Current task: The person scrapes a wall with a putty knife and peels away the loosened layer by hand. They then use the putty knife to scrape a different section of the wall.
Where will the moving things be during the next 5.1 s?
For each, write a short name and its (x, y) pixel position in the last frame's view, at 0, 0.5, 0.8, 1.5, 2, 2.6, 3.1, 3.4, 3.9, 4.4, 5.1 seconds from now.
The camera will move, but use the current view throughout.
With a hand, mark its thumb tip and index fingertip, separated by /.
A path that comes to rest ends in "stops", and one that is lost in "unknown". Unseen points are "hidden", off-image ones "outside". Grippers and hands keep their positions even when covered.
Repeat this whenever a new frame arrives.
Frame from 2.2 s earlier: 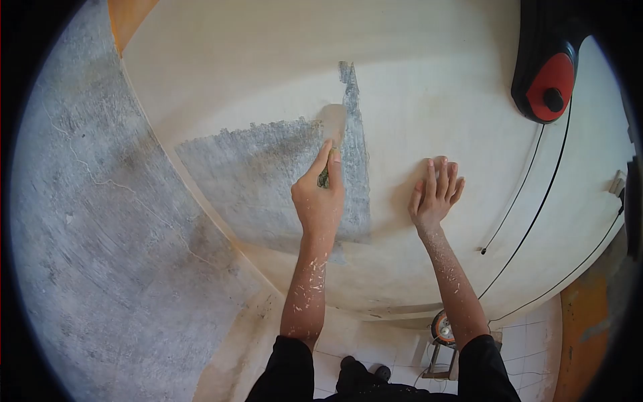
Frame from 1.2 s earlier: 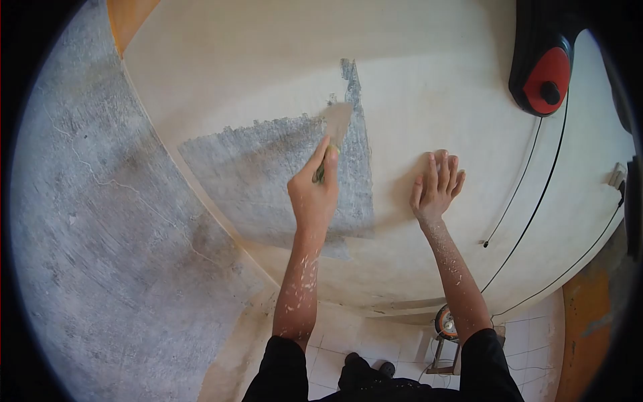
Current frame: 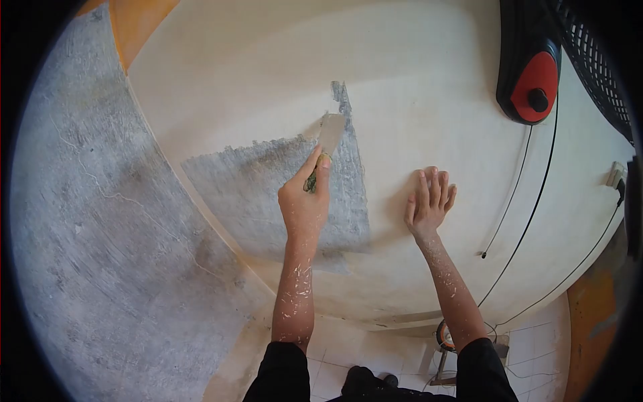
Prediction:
putty knife with yellow-green handle: (325, 153) (326, 154) (326, 147) (326, 150) (329, 160) (326, 159) (332, 151) (333, 154) (328, 142) (329, 174) (339, 203)
left hand: (329, 161)/(320, 152) (327, 169)/(318, 155) (328, 166)/(318, 153) (328, 159)/(318, 148) (329, 171)/(322, 156) (330, 165)/(323, 153) (334, 160)/(325, 147) (336, 161)/(328, 145) (331, 153)/(323, 139) (331, 183)/(323, 170) (339, 215)/(335, 200)

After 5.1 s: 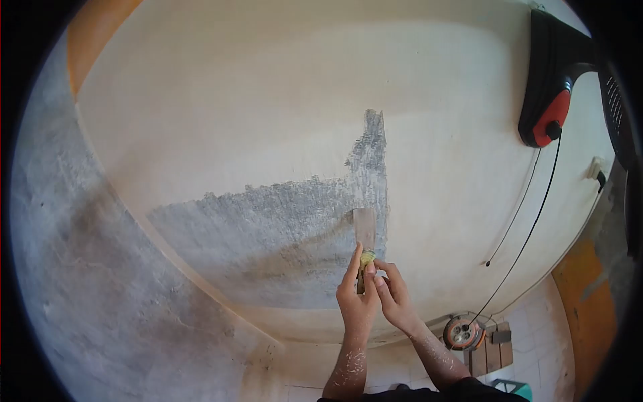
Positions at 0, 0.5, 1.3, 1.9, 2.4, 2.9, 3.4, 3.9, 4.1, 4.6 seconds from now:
putty knife with yellow-green handle: (366, 251) (375, 246) (392, 197) (395, 175) (370, 143) (379, 156) (382, 171) (380, 168) (374, 170) (388, 203)
left hand: (372, 266)/(361, 248) (346, 259)/(350, 249) (251, 266)/(257, 263) (254, 267)/(259, 263) (259, 269)/(263, 267) (258, 270)/(262, 266) (255, 271)/(260, 268) (256, 269)/(261, 268) (258, 269)/(262, 267) (262, 271)/(265, 269)
right hand: (376, 279)/(374, 260) (372, 266)/(371, 264) (391, 206)/(391, 234) (393, 184)/(398, 216) (369, 157)/(378, 192) (378, 169)/(381, 203) (383, 181)/(381, 216) (382, 178)/(381, 214) (376, 181)/(374, 217) (391, 214)/(380, 238)

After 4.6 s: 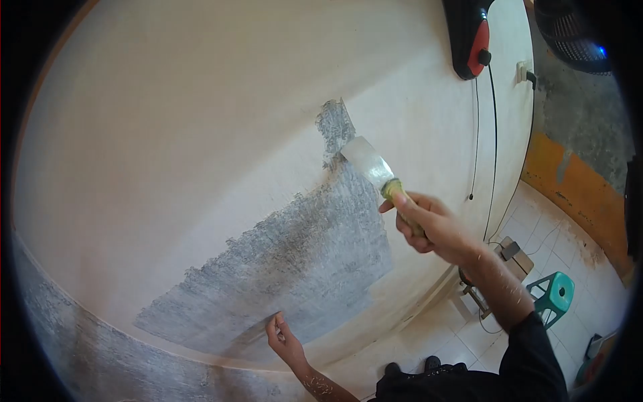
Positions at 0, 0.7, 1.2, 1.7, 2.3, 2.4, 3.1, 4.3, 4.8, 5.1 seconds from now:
putty knife with yellow-green handle: (386, 183) (356, 204) (366, 213) (362, 206) (364, 205) (354, 182) (361, 184) (370, 184) (361, 186) (358, 186)
right hand: (398, 190)/(393, 220) (373, 204)/(364, 243) (376, 214)/(376, 247) (371, 208)/(376, 242) (375, 201)/(375, 236) (369, 184)/(369, 223) (373, 179)/(376, 218) (379, 178)/(377, 218) (373, 180)/(381, 223) (368, 177)/(373, 220)

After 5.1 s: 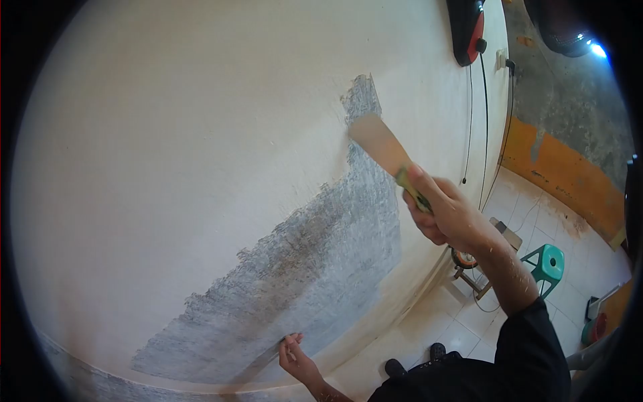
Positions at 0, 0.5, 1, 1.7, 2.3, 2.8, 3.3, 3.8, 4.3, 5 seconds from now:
putty knife with yellow-green handle: (398, 169) (405, 170) (403, 189) (400, 189) (397, 190) (387, 176) (394, 188) (397, 161) (393, 145) (396, 164)
right hand: (412, 157)/(415, 205) (417, 164)/(421, 208) (416, 186)/(421, 226) (414, 185)/(418, 228) (414, 185)/(410, 227) (404, 175)/(397, 219) (412, 174)/(406, 221) (417, 155)/(413, 201) (414, 136)/(408, 187) (417, 158)/(413, 206)

